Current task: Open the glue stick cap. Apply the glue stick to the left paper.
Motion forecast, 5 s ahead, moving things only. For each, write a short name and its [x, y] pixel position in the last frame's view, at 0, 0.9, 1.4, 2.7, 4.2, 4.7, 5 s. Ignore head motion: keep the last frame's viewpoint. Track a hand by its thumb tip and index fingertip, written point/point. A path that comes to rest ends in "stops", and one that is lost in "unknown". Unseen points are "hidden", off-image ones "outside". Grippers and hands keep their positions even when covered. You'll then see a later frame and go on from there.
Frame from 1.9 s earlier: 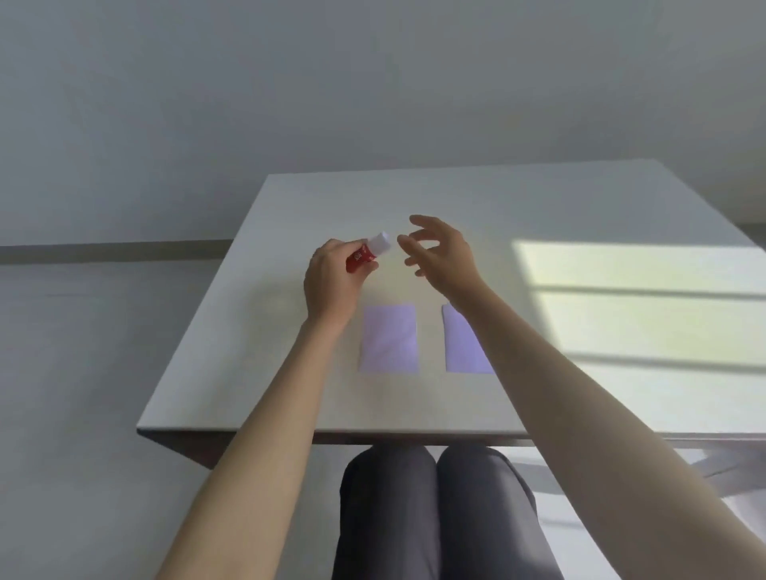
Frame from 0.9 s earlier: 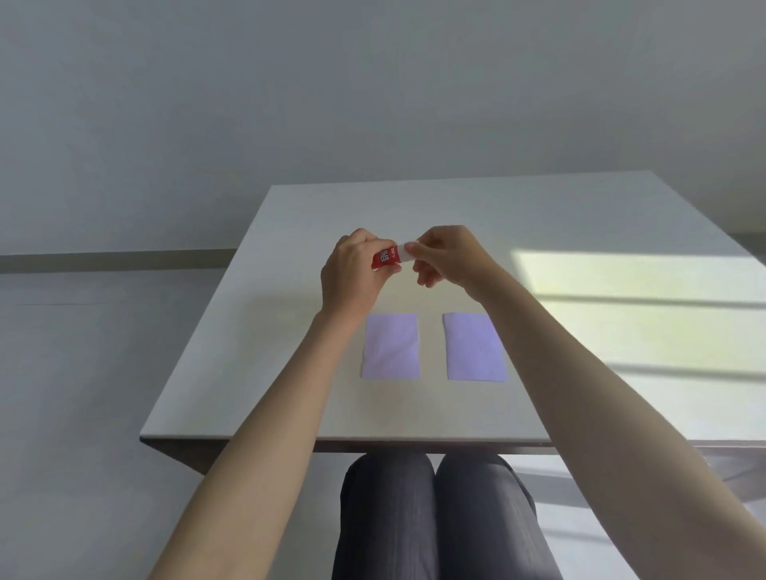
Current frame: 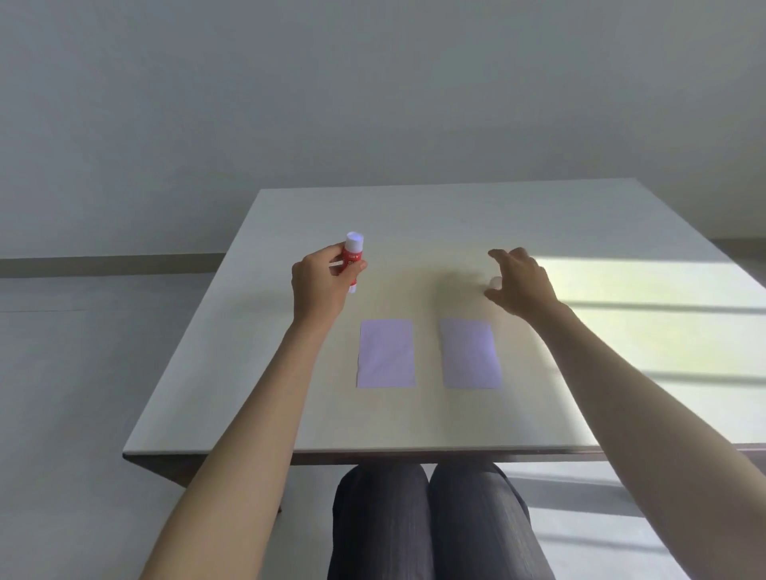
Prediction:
red glue stick: [352, 259] [400, 253] [401, 261] [404, 313] [429, 353] [431, 318] [395, 326]
left hand: [359, 261]/[355, 270] [411, 246]/[405, 255] [412, 256]/[408, 263] [369, 366]/[369, 310] [365, 365]/[369, 315] [361, 346]/[366, 302] [397, 319]/[403, 323]
right hand: [491, 288]/[494, 254] [427, 261]/[414, 270] [424, 265]/[413, 283] [390, 315]/[389, 315] [430, 349]/[428, 361] [445, 318]/[444, 320] [405, 329]/[386, 337]

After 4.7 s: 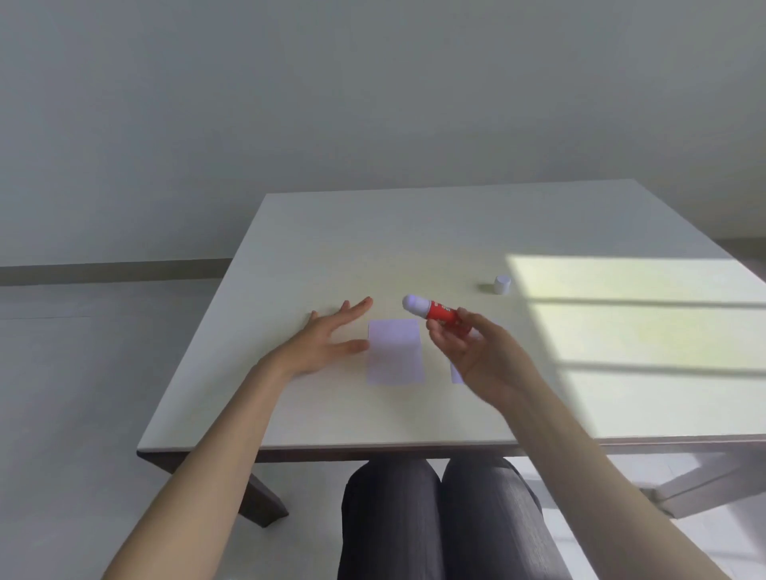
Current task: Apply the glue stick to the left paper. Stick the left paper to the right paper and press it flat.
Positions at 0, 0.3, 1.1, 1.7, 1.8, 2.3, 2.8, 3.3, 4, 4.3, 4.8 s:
red glue stick: [439, 313] [403, 321] [351, 273] stops
purple paper sheet: [395, 352] [395, 352] [395, 352] [380, 390] [380, 390] [451, 294] [486, 335] [491, 342] [483, 350] [451, 351] [436, 349]
left hand: [369, 343]/[373, 300] [405, 315]/[412, 318] [355, 267]/[351, 281] [331, 270]/[277, 242] [331, 282]/[293, 257] [417, 324]/[417, 323] [453, 339]/[427, 326] [455, 344]/[426, 331] [454, 350]/[462, 312] [424, 350]/[428, 320] [427, 368]/[415, 316]
right hand: [453, 313]/[451, 315] [413, 325]/[394, 332] [402, 364]/[394, 349] [391, 446]/[401, 451] [406, 435]/[402, 444] [484, 323]/[481, 329] [505, 351]/[507, 360] [510, 361]/[510, 366] [506, 366]/[488, 329] [472, 365]/[453, 326] [439, 343]/[435, 312]

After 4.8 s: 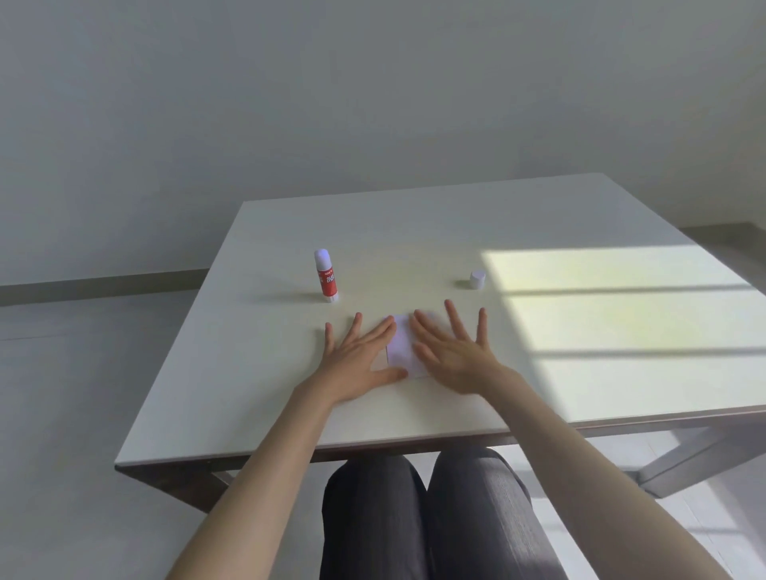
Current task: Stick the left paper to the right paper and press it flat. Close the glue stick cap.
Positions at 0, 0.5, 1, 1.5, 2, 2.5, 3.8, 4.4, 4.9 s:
red glue stick: [327, 277] [327, 277] [327, 277] [327, 277] [358, 271] [381, 273] [358, 286] [367, 300] [370, 301]
white glue stick cap: [476, 280] [476, 280] [476, 280] [476, 280] [476, 280] [476, 280] [471, 288] [399, 283] [389, 288]
left hand: [406, 366]/[393, 316] [407, 371]/[393, 313] [406, 373]/[392, 316] [339, 301]/[316, 285] [368, 265]/[371, 271] [387, 261]/[391, 262] [376, 284]/[365, 286] [387, 300]/[377, 286] [388, 305]/[365, 295]
right hand: [416, 341]/[413, 311] [414, 343]/[412, 307] [403, 386]/[397, 343] [430, 349]/[424, 308] [437, 306]/[432, 300] [399, 304]/[408, 302] [491, 290]/[483, 287] [410, 290]/[396, 275] [381, 288]/[382, 280]

